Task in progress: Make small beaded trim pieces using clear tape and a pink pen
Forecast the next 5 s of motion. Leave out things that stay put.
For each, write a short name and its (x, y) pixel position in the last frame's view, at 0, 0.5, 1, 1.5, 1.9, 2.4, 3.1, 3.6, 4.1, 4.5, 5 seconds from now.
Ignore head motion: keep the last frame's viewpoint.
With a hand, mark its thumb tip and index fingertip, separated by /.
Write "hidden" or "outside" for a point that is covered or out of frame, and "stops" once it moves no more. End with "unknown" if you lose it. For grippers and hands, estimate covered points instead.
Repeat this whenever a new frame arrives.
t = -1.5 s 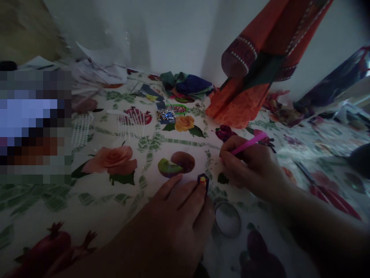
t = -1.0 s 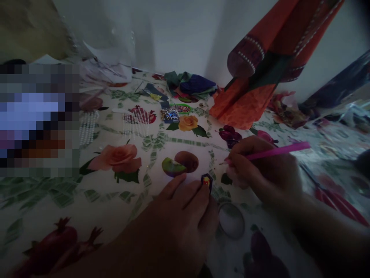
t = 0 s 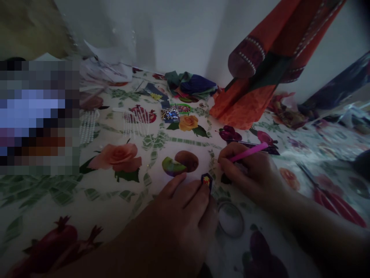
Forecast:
pink pen: (245, 154) (249, 153) (246, 155) (252, 156) (245, 155) (249, 154) (239, 171) (238, 168) (239, 167) (249, 153) (244, 154)
right hand: (222, 161)/(223, 169) (223, 161)/(225, 168) (221, 162)/(222, 168) (223, 163)/(224, 168) (221, 162)/(221, 168) (224, 161)/(224, 166) (213, 178)/(211, 179) (213, 176)/(211, 177) (215, 174)/(213, 177) (224, 162)/(225, 168) (221, 162)/(220, 167)

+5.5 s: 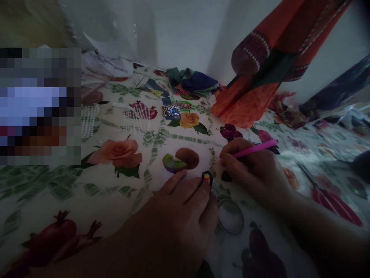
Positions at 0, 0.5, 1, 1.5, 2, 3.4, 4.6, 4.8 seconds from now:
pink pen: (250, 151) (246, 152) (246, 153) (247, 152) (245, 153) (244, 162) (263, 159) (307, 155)
right hand: (225, 157)/(223, 162) (222, 159)/(222, 165) (222, 162)/(222, 169) (222, 160)/(221, 164) (220, 160)/(219, 166) (216, 168)/(216, 173) (228, 164)/(226, 168) (246, 154)/(244, 160)

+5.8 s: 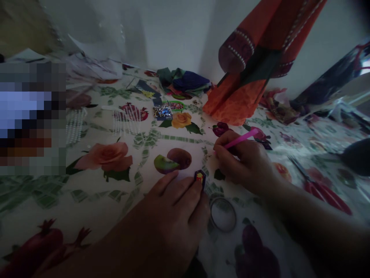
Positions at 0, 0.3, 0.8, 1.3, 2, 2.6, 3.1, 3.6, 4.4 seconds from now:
pink pen: (238, 141) (241, 139) (234, 160) (230, 160) (236, 156) (229, 157) (225, 165) (216, 168) hidden
left hand: (203, 216)/(209, 196) (201, 212)/(209, 194) (206, 217)/(213, 200) (205, 216)/(212, 195) (202, 215)/(211, 195) (203, 224)/(211, 196) (192, 224)/(207, 200) (188, 206)/(196, 189) (181, 192)/(199, 176)
right hand: (218, 148)/(219, 155) (218, 146)/(220, 154) (207, 169)/(207, 177) (204, 169)/(204, 175) (210, 164)/(209, 172) (207, 163)/(205, 168) (212, 160)/(204, 158) (206, 175)/(200, 160) unknown

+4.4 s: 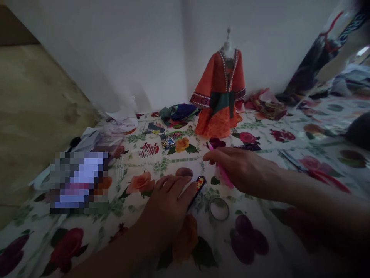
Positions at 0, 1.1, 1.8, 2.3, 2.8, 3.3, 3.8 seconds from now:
dark trim strip with yellow and red beads: (197, 190) (197, 188) (197, 186) (199, 185) (199, 189) (191, 200) (191, 207)
left hand: (186, 197)/(196, 185) (199, 217)/(205, 215) (200, 216)/(209, 211) (198, 201)/(200, 180) (201, 198)/(202, 178) (188, 182)/(195, 176) (185, 181)/(189, 178)

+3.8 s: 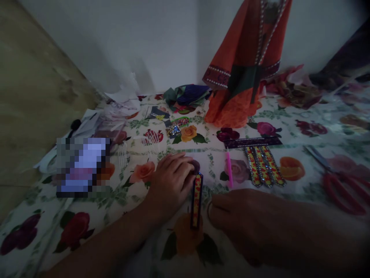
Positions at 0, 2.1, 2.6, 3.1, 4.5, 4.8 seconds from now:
thin roll of clear tape: (212, 210) hidden (203, 199) (199, 193) (203, 187) (201, 183)
right hand: (232, 230)/(221, 237) (216, 219)/(198, 198) (215, 212)/(206, 198) (216, 205)/(223, 198) (208, 194)/(208, 194) (207, 186)/(206, 184)

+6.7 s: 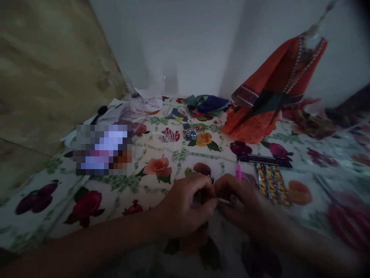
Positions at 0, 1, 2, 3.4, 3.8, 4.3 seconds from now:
dark trim strip with yellow and red beads: (207, 206) (207, 206) (207, 206) (208, 194) (204, 201) (229, 198)
thin roll of clear tape: (224, 202) (221, 194) (213, 191) hidden hidden (259, 170)
left hand: (214, 203)/(215, 203) (210, 188)/(210, 191) (203, 191)/(204, 193) (207, 193)/(216, 190) (210, 193)/(210, 188) (231, 187)/(224, 180)
right hand: (219, 205)/(217, 201) (223, 199)/(219, 194) (215, 194)/(210, 193) (247, 179)/(251, 179) (251, 168)/(243, 170) (256, 164)/(259, 166)

